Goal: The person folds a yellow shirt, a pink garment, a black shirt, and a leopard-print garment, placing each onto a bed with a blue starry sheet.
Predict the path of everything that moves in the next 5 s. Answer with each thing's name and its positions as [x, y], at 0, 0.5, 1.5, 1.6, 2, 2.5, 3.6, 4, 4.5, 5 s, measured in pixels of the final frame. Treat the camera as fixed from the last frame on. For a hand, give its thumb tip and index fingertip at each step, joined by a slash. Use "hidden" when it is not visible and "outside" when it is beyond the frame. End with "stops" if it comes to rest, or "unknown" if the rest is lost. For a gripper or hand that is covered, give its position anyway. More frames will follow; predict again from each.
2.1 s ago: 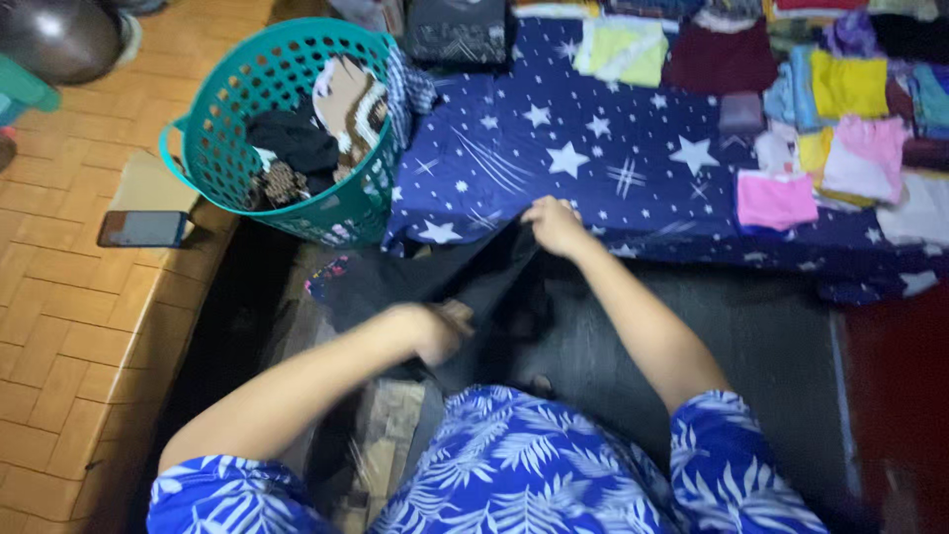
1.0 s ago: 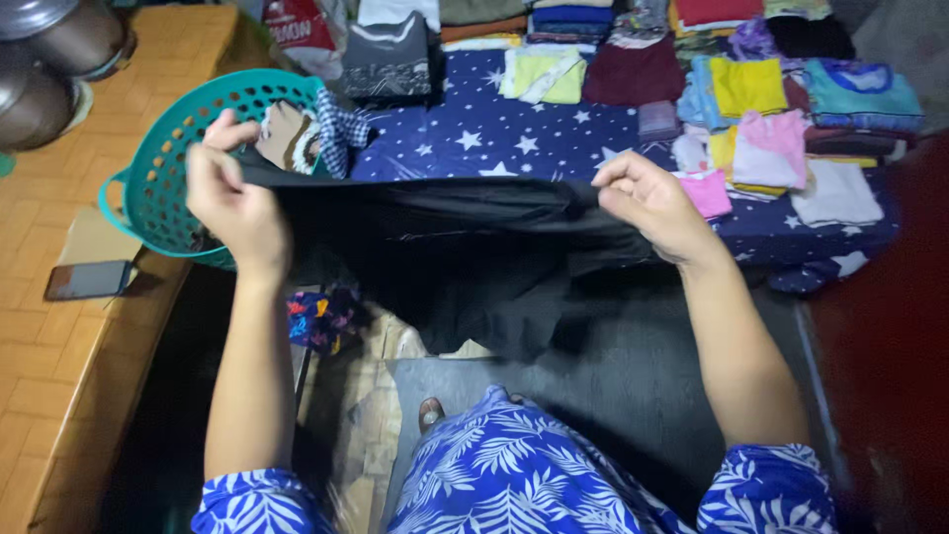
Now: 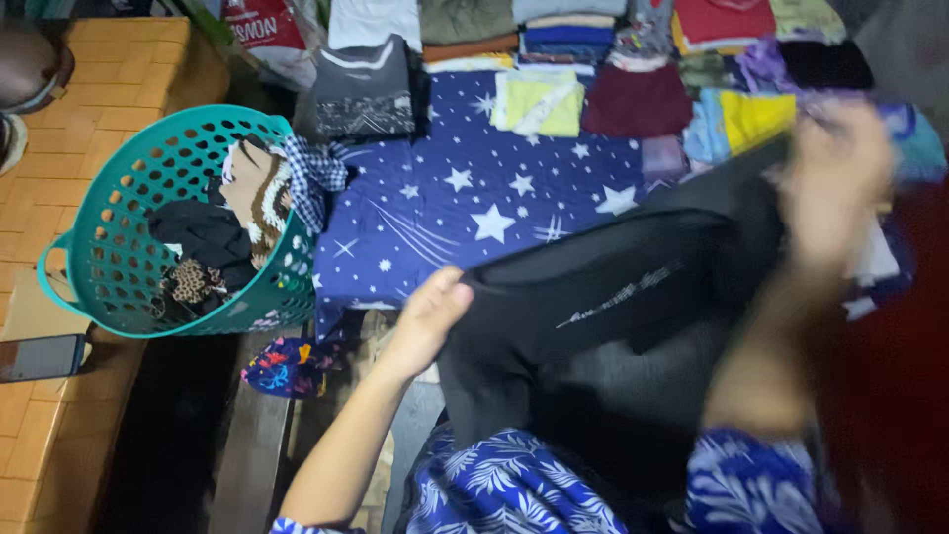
black T-shirt with white script: [608, 297] [464, 225] [485, 207] [489, 204] [476, 200] [473, 204] [492, 234] [495, 242] [500, 222] [526, 139]
left hand: [468, 291]/[479, 279] [318, 293]/[318, 301] [401, 173]/[368, 156] [392, 167]/[360, 150] [374, 146]/[369, 142] [340, 114]/[356, 126] [371, 228]/[354, 227] [362, 249]/[354, 246] [313, 146]/[319, 150] outside
right hand: [798, 131]/[802, 122] [448, 249]/[442, 218] [571, 142]/[577, 147] [589, 135]/[593, 136] [568, 173]/[589, 163] [587, 187]/[590, 196] [619, 236]/[619, 209] [625, 220]/[642, 227] [665, 182]/[674, 180] [846, 94]/[827, 100]

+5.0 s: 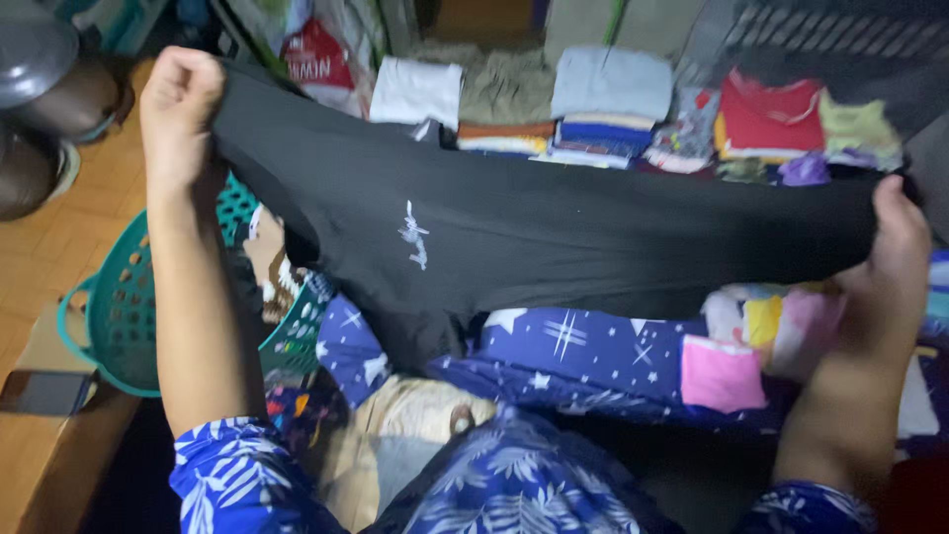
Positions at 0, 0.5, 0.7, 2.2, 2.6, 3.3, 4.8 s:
black T-shirt with white script: [512, 223] [489, 185] [488, 177] [576, 234] [569, 180] [488, 175] [474, 295]
left hand: [211, 71]/[208, 74] [180, 10]/outside [205, 48]/outside [409, 217]/[407, 216] [324, 65]/[331, 29] [216, 9]/outside [311, 364]/[306, 356]
right hand: [853, 194]/[833, 197] [846, 193]/[831, 197] [848, 193]/[828, 194] [761, 222]/[759, 234] [869, 208]/[865, 216] [797, 159]/[804, 132] [637, 361]/[622, 340]

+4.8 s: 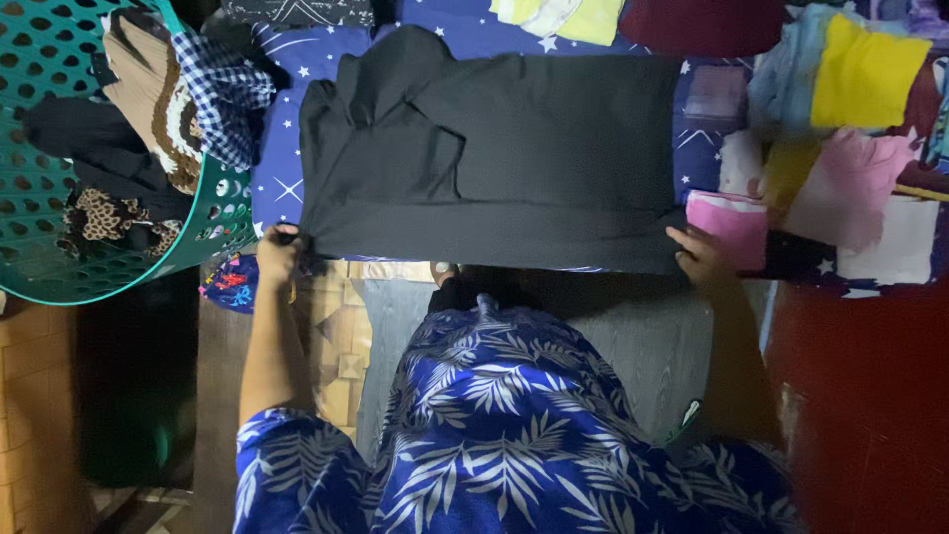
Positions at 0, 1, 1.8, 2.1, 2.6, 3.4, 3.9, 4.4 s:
black T-shirt with white script: [497, 160] [505, 174] [496, 164] [506, 151] [480, 142] [458, 188] [435, 205] [418, 226]
left hand: [304, 234]/[295, 225] [307, 244]/[307, 235] [311, 240]/[314, 231] [328, 176]/[324, 175] [355, 74]/[343, 67] [300, 227]/[299, 207] [346, 265]/[347, 251] [278, 184]/[290, 157]
right hand: [681, 253]/[669, 228] [435, 148]/[443, 118] [485, 239]/[476, 239] [556, 189]/[546, 184] [596, 68]/[598, 34] [622, 204]/[621, 197] [373, 291]/[357, 228] [316, 253]/[313, 241]

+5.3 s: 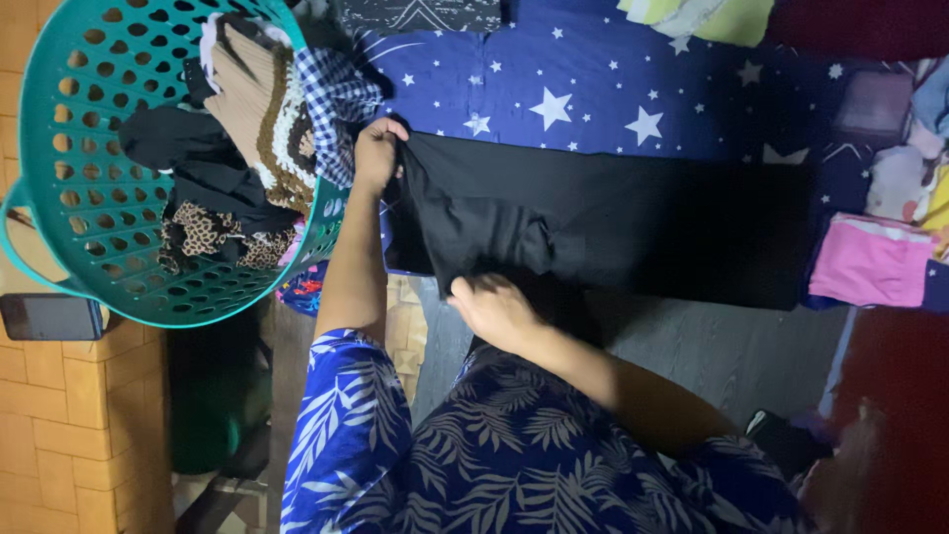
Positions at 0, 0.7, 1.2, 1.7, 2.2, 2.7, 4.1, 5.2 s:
black T-shirt with white script: [601, 223] [591, 228] [597, 216] [599, 217] [600, 220] [600, 226] [600, 213] [551, 186]
left hand: [388, 133]/[404, 138] [389, 135]/[404, 141] [383, 133]/[400, 136] [381, 138]/[397, 136] [380, 137]/[396, 134] [388, 142]/[402, 141] [642, 220]/[648, 209] [602, 178]/[621, 184]
right hand: [454, 304]/[469, 297] [553, 198]/[549, 187] [562, 218]/[564, 175] [546, 247]/[560, 248] [575, 240]/[586, 238] [584, 262]/[594, 260] [773, 240]/[788, 247] [653, 228]/[674, 191]

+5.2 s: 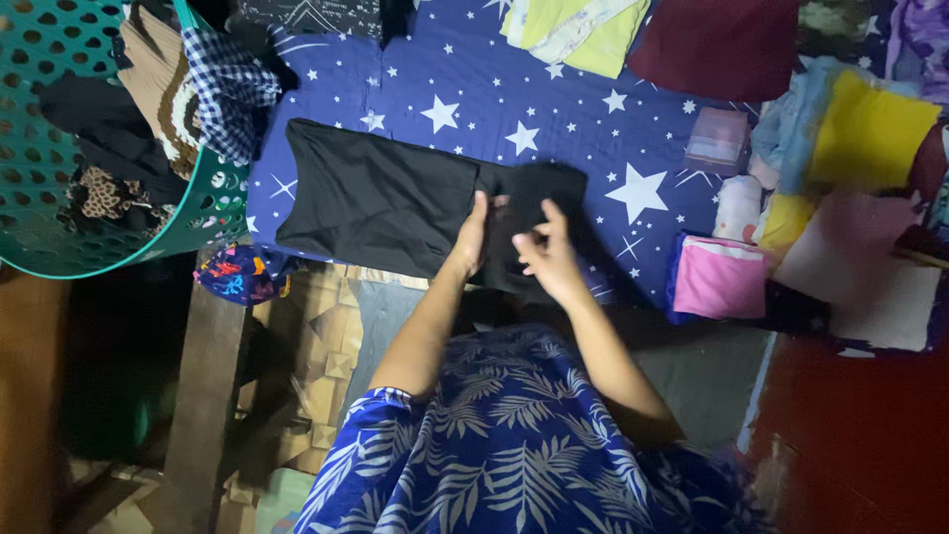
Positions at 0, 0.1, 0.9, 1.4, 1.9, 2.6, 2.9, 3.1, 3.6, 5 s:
black T-shirt with white script: [433, 205] [419, 204] [304, 191] [305, 203] [362, 183] [336, 133] [361, 160] [392, 181] [400, 167] outside
left hand: [484, 198]/[507, 204] [480, 199]/[493, 201] [357, 189]/[372, 196] [347, 200]/[349, 184] [376, 192]/[389, 187] [367, 235]/[366, 227] [367, 223]/[370, 219] [362, 201]/[359, 197] [377, 166]/[348, 148] outside
right hand: [522, 243]/[546, 210] [511, 239]/[535, 213] [388, 246]/[402, 231] [406, 235]/[417, 232] [417, 218]/[439, 206] [407, 176]/[418, 148] [412, 206]/[405, 190] [435, 240]/[447, 224] [447, 190]/[485, 188] outside

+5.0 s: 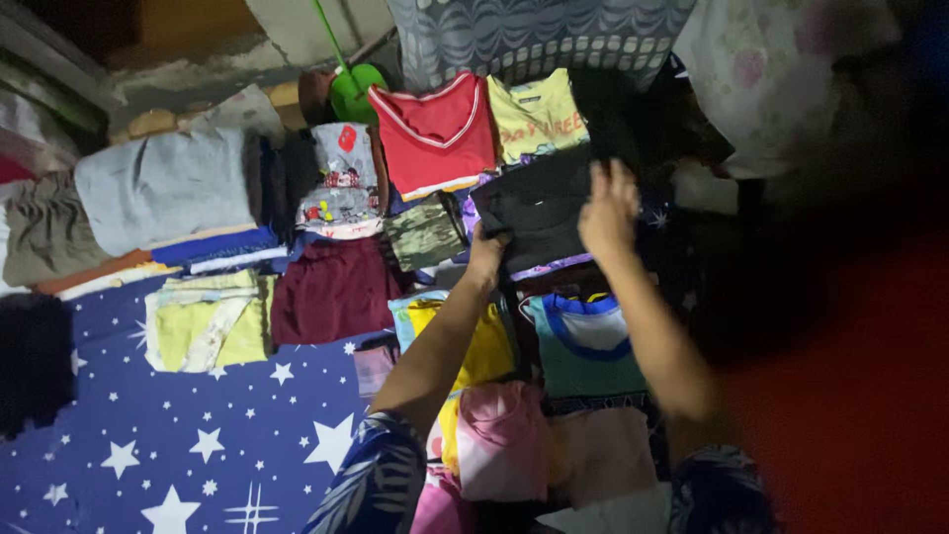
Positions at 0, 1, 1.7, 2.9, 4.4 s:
black T-shirt with white script: [537, 211] [430, 263] stops
left hand: [511, 235]/[499, 214] outside/[282, 508] outside outside outside
right hand: [586, 206]/[599, 162] [307, 460]/[318, 417] outside/[210, 492] outside outside

